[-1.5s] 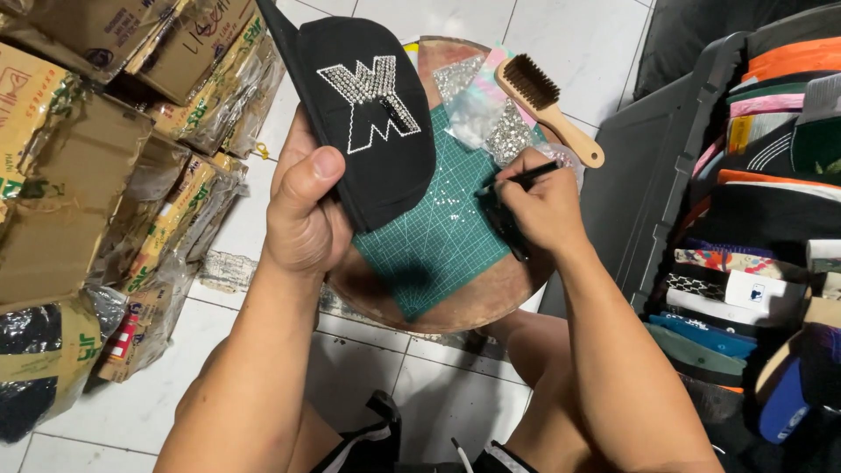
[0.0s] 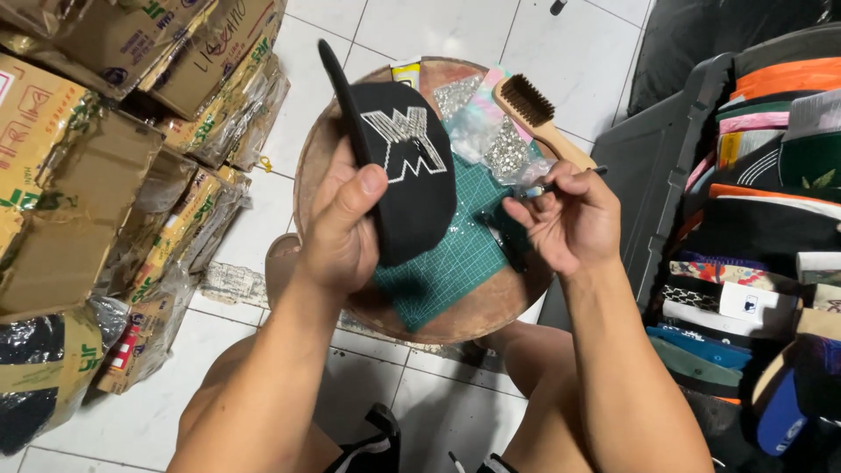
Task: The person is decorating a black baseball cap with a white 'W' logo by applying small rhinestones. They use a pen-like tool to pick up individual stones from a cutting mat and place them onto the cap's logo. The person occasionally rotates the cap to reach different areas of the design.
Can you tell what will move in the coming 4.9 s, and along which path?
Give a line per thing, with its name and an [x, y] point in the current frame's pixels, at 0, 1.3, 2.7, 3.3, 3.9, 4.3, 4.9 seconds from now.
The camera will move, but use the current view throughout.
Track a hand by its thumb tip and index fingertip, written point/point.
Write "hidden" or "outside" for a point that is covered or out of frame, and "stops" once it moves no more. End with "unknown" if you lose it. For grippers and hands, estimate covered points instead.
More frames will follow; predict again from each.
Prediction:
black baseball cap with rhinestone logo: [398, 164] [440, 187] [439, 185] [454, 166] stops
black rhinestone picker pen with blue tip: [562, 183] [548, 203] [545, 214] [567, 253] [553, 247] stops
left hand: [378, 174]/[384, 115] [436, 195]/[447, 137] [425, 201]/[437, 140] [416, 237]/[439, 137] [426, 244]/[446, 141] [428, 247]/[446, 140] [433, 248]/[446, 134]
right hand: [564, 180]/[553, 182] [510, 193]/[517, 190] [510, 199]/[517, 202] [534, 235]/[542, 229] [525, 227]/[528, 221] [527, 226]/[531, 221] [520, 224]/[525, 221]

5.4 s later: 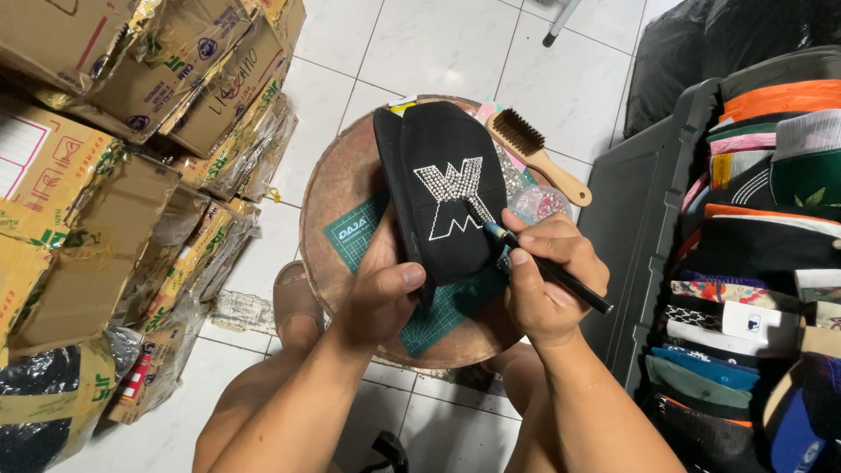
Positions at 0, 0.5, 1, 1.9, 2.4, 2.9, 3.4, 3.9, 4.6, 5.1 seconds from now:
black baseball cap with rhinestone logo: [442, 196] [442, 196] [439, 196] [436, 200] [330, 154] [320, 154] [316, 154] [330, 156] [399, 206] [425, 223]
black rhinestone picker pen with blue tip: [547, 267] [544, 266] [546, 264] [615, 228] [587, 201] [497, 207] [481, 217] [482, 218] [539, 204] [538, 226]
left hand: [429, 276]/[436, 167] [431, 275]/[437, 167] [426, 274]/[434, 162] [381, 251]/[411, 175] [261, 202]/[295, 131] [256, 178]/[285, 131] [259, 178]/[287, 134] [278, 185]/[306, 140] [380, 214]/[396, 160] [420, 226]/[436, 172]
right hand: [515, 249]/[521, 245] [516, 249]/[521, 245] [515, 249]/[522, 245] [601, 220]/[605, 216] [563, 184]/[562, 172] [472, 211]/[474, 202] [464, 224]/[461, 218] [465, 224]/[461, 218] [536, 205]/[522, 205] [510, 226]/[508, 221]

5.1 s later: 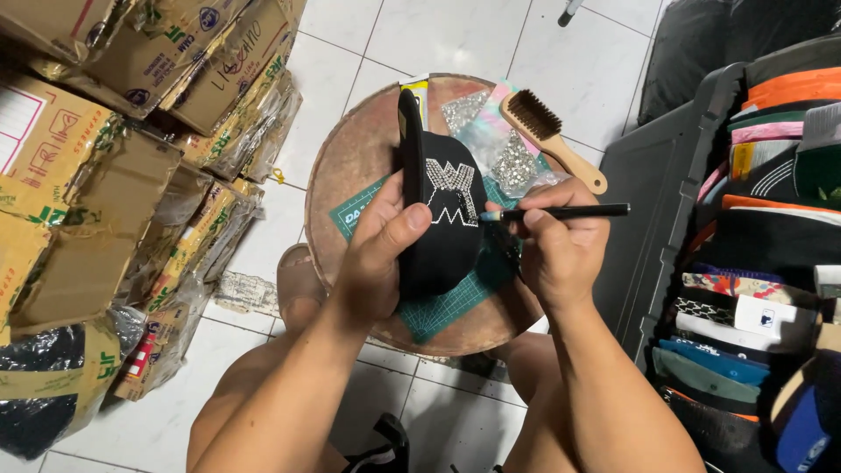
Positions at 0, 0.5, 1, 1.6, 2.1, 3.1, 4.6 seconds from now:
black baseball cap with rhinestone logo: [439, 208] [437, 205] [435, 206] [443, 203] [441, 201] [440, 201] [452, 189]
black rhinestone picker pen with blue tip: [555, 213] [542, 224] [538, 229] [560, 222] [543, 232] [541, 232] [564, 236]
left hand: [435, 211]/[451, 154] [434, 207]/[447, 152] [434, 209]/[445, 153] [432, 216]/[452, 153] [429, 217]/[449, 154] [430, 217]/[447, 154] [398, 232]/[438, 158]
right hand: [525, 213]/[523, 207] [513, 218]/[513, 216] [508, 221]/[508, 219] [532, 217]/[530, 216] [510, 225]/[513, 221] [507, 225]/[510, 222] [530, 229]/[532, 225]

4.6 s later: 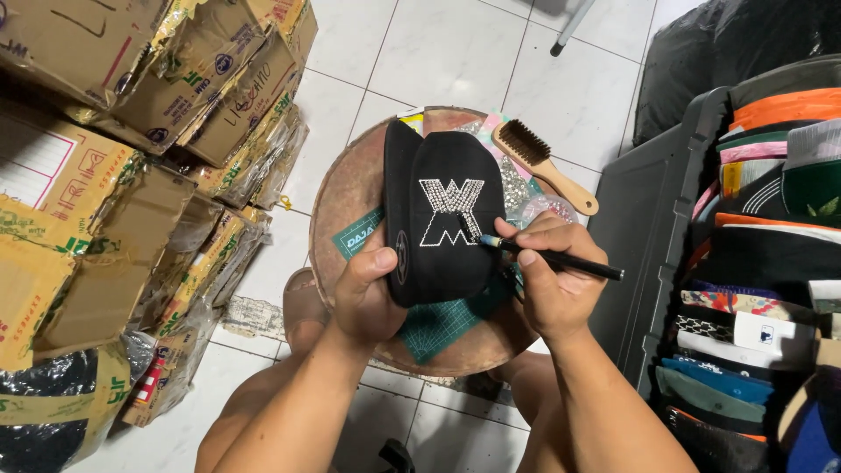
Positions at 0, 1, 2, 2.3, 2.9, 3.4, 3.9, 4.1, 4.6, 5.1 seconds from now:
black baseball cap with rhinestone logo: [444, 214] [351, 181] [358, 183] [361, 185] [361, 189] [366, 190] [375, 196] [394, 209] [420, 226] [425, 223]
black rhinestone picker pen with blue tip: [552, 256] [517, 206] [486, 231] [493, 225] [488, 229] [484, 234] [523, 207] [533, 208] [536, 223] [526, 236]
left hand: [393, 255]/[430, 186] [299, 186]/[330, 147] [316, 193]/[342, 145] [319, 193]/[346, 148] [321, 193]/[347, 150] [326, 194]/[352, 152] [338, 194]/[364, 151] [362, 206]/[386, 165] [416, 226]/[433, 178] [420, 226]/[433, 175]
right hand: [519, 251]/[522, 246] [499, 210]/[497, 202] [473, 238]/[467, 233] [479, 229]/[474, 224] [472, 235]/[468, 229] [471, 239]/[465, 234] [518, 205]/[511, 204] [531, 207]/[521, 207] [514, 225]/[513, 217] [496, 232]/[500, 229]

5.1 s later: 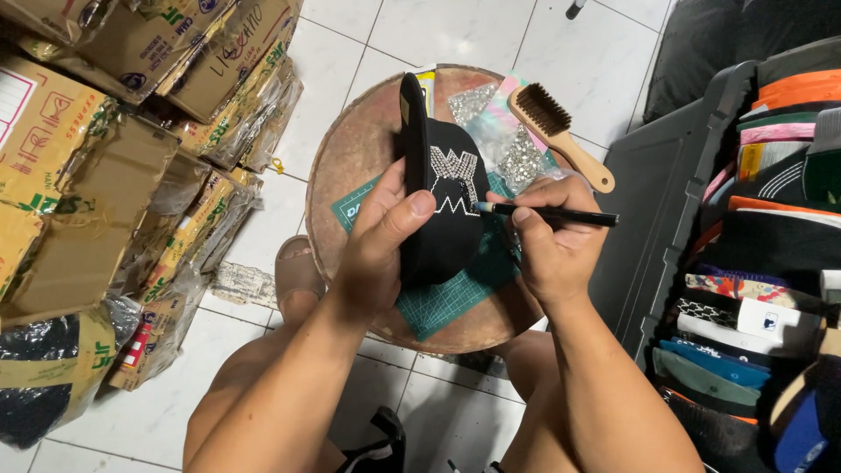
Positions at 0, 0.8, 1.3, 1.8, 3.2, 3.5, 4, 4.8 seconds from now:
black baseball cap with rhinestone logo: [440, 194] [442, 191] [446, 191] [450, 183] [452, 175] stops
black rhinestone picker pen with blue tip: [545, 213] [550, 211] [546, 219] [572, 213] [554, 232] [557, 230] [554, 231] [549, 230]
left hand: [436, 197]/[449, 141] [439, 203]/[451, 141] [437, 206]/[452, 141] [416, 211]/[442, 142] [413, 228]/[436, 122] [414, 226]/[437, 120] [417, 228]/[439, 129] [418, 225]/[441, 131]
right hand: [513, 207]/[517, 203] [516, 203]/[521, 202] [514, 210]/[519, 208] [543, 206]/[546, 202] [521, 219]/[523, 215] [526, 221]/[529, 215] [522, 217]/[524, 213] [515, 219]/[519, 214]

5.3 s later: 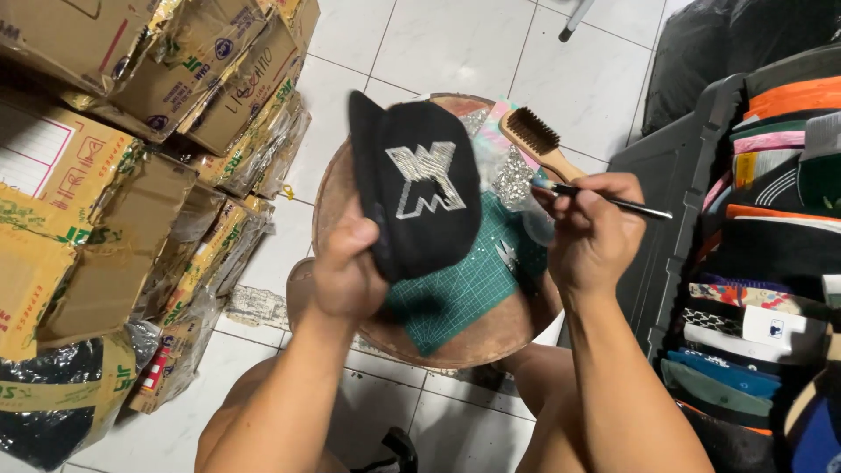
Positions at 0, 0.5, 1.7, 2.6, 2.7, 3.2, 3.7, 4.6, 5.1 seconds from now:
black baseball cap with rhinestone logo: [417, 188] [360, 167] [349, 167] [352, 171] [351, 169] [353, 170] [356, 171] [446, 215] [443, 216]
black rhinestone picker pen with blue tip: [603, 200] [553, 203] [488, 241] [514, 226] [512, 230] [500, 237] [520, 222] [562, 232] [549, 235]
left hand: [372, 227]/[393, 164] [307, 180]/[338, 142] [287, 176]/[320, 138] [290, 180]/[324, 139] [291, 180]/[325, 141] [292, 182]/[328, 144] [298, 186]/[331, 147] [432, 237]/[441, 173] [435, 237]/[440, 170]
right hand: [585, 194]/[584, 187] [531, 208]/[530, 200] [472, 243]/[461, 242] [504, 229]/[482, 217] [499, 238]/[487, 229] [483, 241]/[477, 236] [508, 226]/[497, 224] [540, 232]/[531, 226] [527, 233]/[521, 228]

